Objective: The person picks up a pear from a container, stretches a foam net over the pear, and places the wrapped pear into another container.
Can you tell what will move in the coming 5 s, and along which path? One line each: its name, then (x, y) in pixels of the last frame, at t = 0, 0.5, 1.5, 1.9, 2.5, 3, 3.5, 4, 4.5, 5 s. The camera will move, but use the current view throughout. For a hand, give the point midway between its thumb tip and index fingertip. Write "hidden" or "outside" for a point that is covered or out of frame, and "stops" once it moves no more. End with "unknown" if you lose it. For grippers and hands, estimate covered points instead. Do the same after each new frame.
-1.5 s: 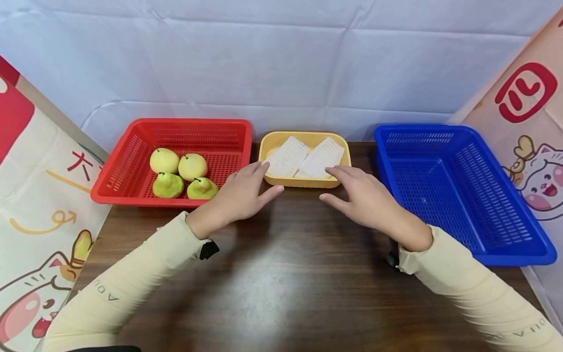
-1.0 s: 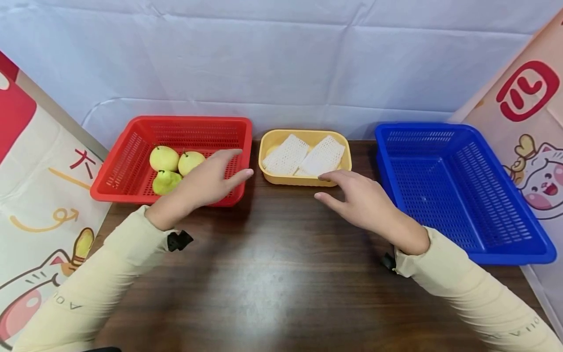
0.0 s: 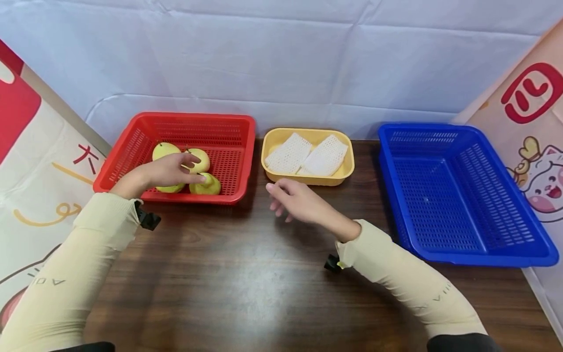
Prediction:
green pear: (206, 185) (206, 185) (211, 182) (212, 183) (214, 183) (210, 180) (204, 169) (193, 167) (194, 168) (211, 182)
left hand: (210, 170) (211, 179) (218, 180) (219, 182) (222, 182) (219, 175) (216, 167) (204, 165) (199, 165) (217, 178)
right hand: (276, 194) (252, 199) (246, 200) (246, 199) (246, 200) (246, 200) (247, 199) (247, 199) (251, 196) (259, 183)

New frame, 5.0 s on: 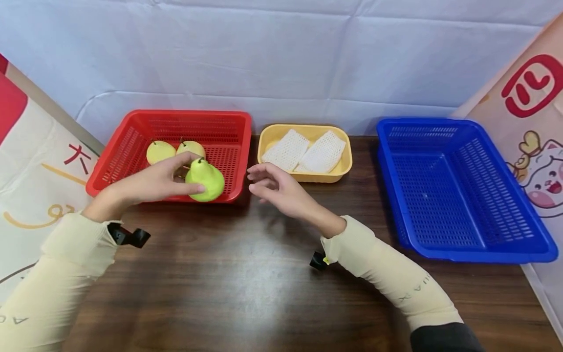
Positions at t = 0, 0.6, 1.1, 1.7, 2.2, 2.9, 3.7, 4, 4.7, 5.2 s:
green pear: (205, 181) (243, 196) (267, 203) (285, 210) (300, 216) (304, 219) (304, 213) stops
left hand: (212, 177) (247, 190) (271, 201) (286, 208) (303, 215) (309, 219) (307, 211) stops
right hand: (255, 181) (267, 193) (278, 201) (295, 208) (311, 215) (314, 218) (314, 210) (315, 210) (315, 209) (322, 207)

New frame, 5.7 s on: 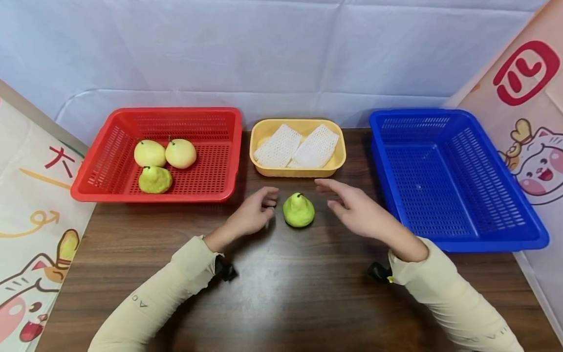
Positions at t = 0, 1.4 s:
left hand: (283, 199) (287, 169)
right hand: (328, 192) (334, 130)

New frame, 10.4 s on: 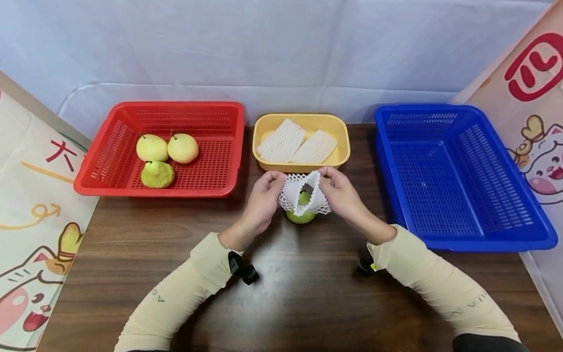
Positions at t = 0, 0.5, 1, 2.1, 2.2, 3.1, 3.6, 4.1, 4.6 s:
white foam net: (304, 195) (303, 198) (303, 202) (300, 198) (300, 199) (300, 201) (299, 208) stops
left hand: (293, 178) (292, 183) (292, 191) (293, 191) (294, 192) (301, 204) (299, 210) stops
right hand: (321, 181) (319, 187) (321, 192) (321, 187) (320, 189) (310, 204) (312, 209) stops

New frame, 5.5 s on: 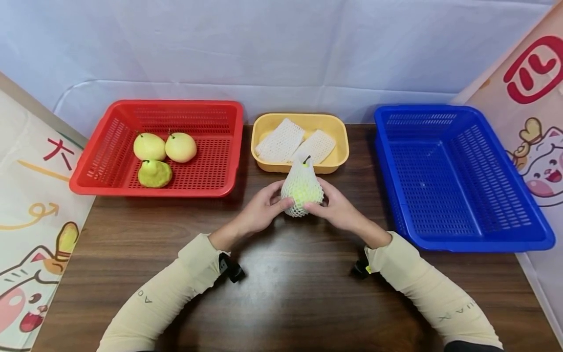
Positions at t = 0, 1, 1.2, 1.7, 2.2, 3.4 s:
green pear: (302, 193) (306, 179) (306, 178) (300, 176) (302, 176) (303, 181)
white foam net: (302, 189) (305, 179) (305, 178) (299, 176) (301, 177) (302, 181)
left hand: (299, 190) (294, 177) (294, 175) (291, 178) (288, 176) (293, 180)
right hand: (310, 190) (318, 180) stops

